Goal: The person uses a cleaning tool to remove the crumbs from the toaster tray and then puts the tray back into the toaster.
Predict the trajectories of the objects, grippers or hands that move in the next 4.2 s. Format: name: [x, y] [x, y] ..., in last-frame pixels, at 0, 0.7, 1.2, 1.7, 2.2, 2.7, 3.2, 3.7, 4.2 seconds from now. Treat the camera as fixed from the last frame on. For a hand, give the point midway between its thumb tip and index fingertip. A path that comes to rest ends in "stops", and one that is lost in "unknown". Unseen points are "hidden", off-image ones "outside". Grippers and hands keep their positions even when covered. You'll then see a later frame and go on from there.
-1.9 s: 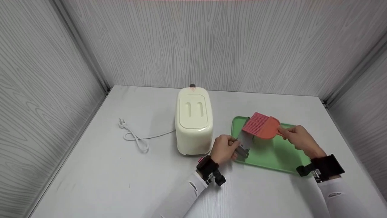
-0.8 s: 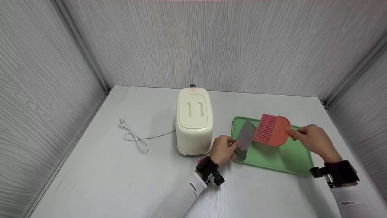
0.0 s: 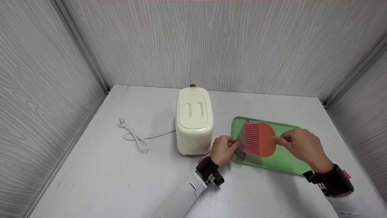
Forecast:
orange brush with pink bristles: [260, 139] [264, 133] [268, 127] [274, 122] [270, 118] [266, 120] [273, 123] [274, 122] [263, 129]
right hand: [273, 141] [279, 137] [283, 133] [286, 130] [282, 125] [279, 127] [285, 130] [286, 129] [280, 136]

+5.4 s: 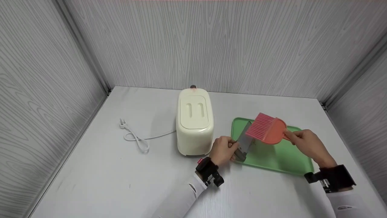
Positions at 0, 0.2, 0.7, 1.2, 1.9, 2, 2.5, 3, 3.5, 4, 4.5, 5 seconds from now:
orange brush with pink bristles: [268, 129] [262, 128] [262, 135] [272, 136] [257, 137] [257, 138] [261, 142] [265, 137] [269, 131] [274, 126] [275, 123] [267, 122]
gray metal crumb tray: [244, 142] [244, 143] [244, 144] [245, 141] [241, 154] [241, 154] [241, 145] [243, 142] stops
right hand: [287, 136] [280, 135] [281, 141] [290, 141] [277, 140] [277, 140] [281, 143] [283, 140] [286, 137] [289, 134] [289, 132] [281, 130]

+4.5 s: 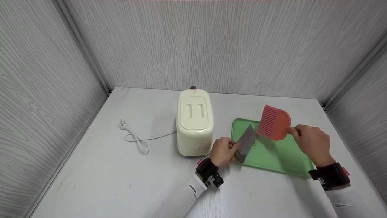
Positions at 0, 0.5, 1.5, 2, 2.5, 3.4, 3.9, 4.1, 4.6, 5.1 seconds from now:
orange brush with pink bristles: [275, 124] [267, 123] [279, 131] [271, 134] [267, 141] [284, 139] [275, 142] [274, 143] [276, 140] [279, 137]
gray metal crumb tray: [246, 143] [246, 143] [248, 142] [250, 147] [249, 151] [253, 146] stops
right hand: [289, 132] [281, 131] [294, 139] [288, 142] [286, 148] [300, 146] [295, 149] [294, 149] [295, 147] [297, 146]

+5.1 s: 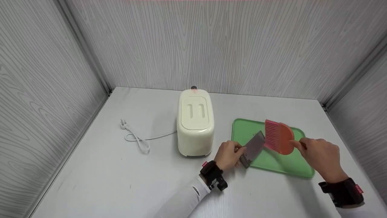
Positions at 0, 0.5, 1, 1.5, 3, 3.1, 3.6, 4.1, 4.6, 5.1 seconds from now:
orange brush with pink bristles: [280, 137] [285, 133] [280, 131] [282, 137] [277, 138] [277, 137] [283, 130] [280, 137] [266, 144] [272, 139]
gray metal crumb tray: [253, 148] [254, 149] [255, 149] [254, 148] [253, 148] [253, 148] [253, 149] [251, 149] [245, 158] [248, 153]
right hand: [297, 147] [300, 144] [296, 143] [299, 147] [293, 147] [293, 147] [299, 145] [297, 149] [288, 149] [292, 145]

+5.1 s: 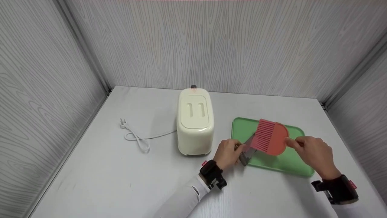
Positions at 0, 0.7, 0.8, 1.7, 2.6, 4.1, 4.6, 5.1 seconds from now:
orange brush with pink bristles: [272, 137] [283, 135] [282, 136] [266, 146] [268, 146] [287, 133] [278, 136] [270, 146]
right hand: [291, 144] [301, 144] [301, 145] [288, 153] [286, 154] [304, 145] [296, 148] [285, 152]

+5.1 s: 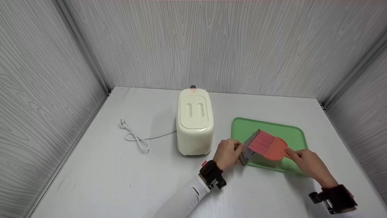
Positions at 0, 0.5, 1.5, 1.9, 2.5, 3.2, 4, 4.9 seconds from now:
orange brush with pink bristles: [270, 146] [278, 145] [262, 143] [267, 141] [276, 137] [283, 133] [271, 133] [281, 133]
right hand: [285, 152] [296, 151] [284, 139] [289, 137] [296, 137] [302, 136] [292, 133] [299, 136]

